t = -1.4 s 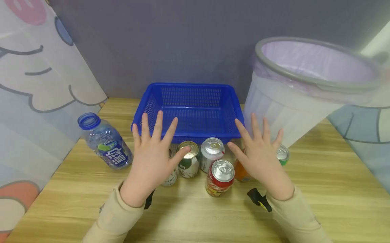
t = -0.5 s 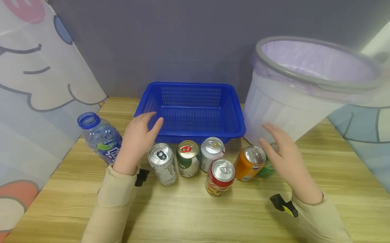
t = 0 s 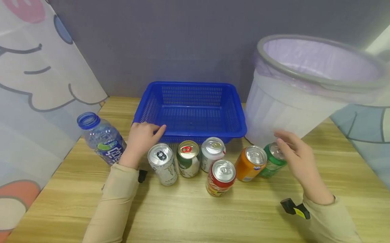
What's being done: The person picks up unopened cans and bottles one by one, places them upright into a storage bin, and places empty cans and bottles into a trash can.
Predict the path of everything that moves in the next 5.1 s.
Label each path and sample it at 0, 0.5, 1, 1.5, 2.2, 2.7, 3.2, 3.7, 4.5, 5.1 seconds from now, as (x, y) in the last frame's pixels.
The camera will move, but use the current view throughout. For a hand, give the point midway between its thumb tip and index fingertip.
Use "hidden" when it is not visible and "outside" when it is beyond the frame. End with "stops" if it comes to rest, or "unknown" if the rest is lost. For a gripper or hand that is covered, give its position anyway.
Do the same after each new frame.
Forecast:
green Sprite can: (273, 160) (273, 160) (273, 160) (274, 158) (274, 157) (274, 157) (274, 157) (283, 149) (288, 138) (274, 124)
right hand: (280, 137) (283, 142) (276, 157) (273, 160) (272, 157) (272, 158) (273, 156) (284, 148) (292, 136) (279, 121)

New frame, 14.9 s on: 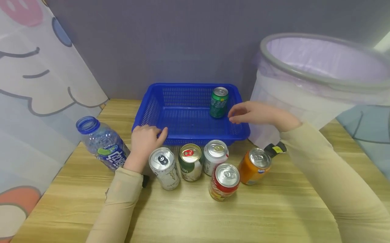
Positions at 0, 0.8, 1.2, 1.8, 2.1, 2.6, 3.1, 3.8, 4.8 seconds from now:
right hand: (231, 119) (245, 135) (254, 141) (261, 143) (265, 149) (262, 153) (261, 165) (255, 168) (254, 165)

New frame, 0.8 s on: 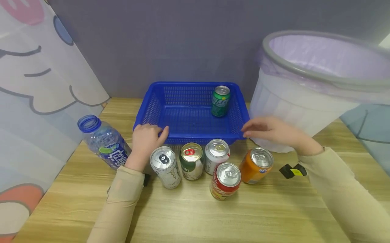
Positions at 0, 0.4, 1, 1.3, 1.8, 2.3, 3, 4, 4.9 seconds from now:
right hand: (246, 134) (256, 140) (263, 143) (266, 149) (264, 152) (263, 165) (256, 168) (256, 165) (254, 164)

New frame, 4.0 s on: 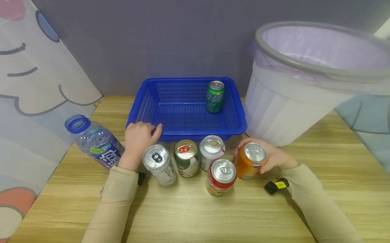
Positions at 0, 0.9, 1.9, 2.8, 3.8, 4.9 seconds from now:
orange soda can: (250, 161) (250, 160) (250, 160) (254, 157) (260, 154) (261, 151)
right hand: (251, 161) (249, 160) (247, 161) (252, 158) (259, 154) (261, 151)

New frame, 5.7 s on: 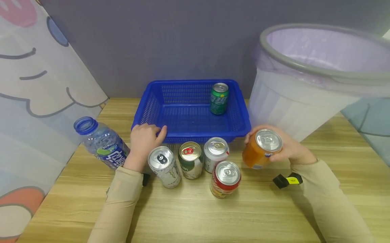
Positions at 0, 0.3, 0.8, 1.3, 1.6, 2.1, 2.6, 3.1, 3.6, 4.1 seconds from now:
orange soda can: (261, 148) (261, 147) (261, 142) (260, 136) (255, 129) (249, 119) (244, 112) (238, 109) (231, 110) (226, 111)
right hand: (260, 148) (260, 146) (261, 138) (258, 130) (254, 122) (249, 108) (243, 99) (238, 98) (229, 99) (223, 102)

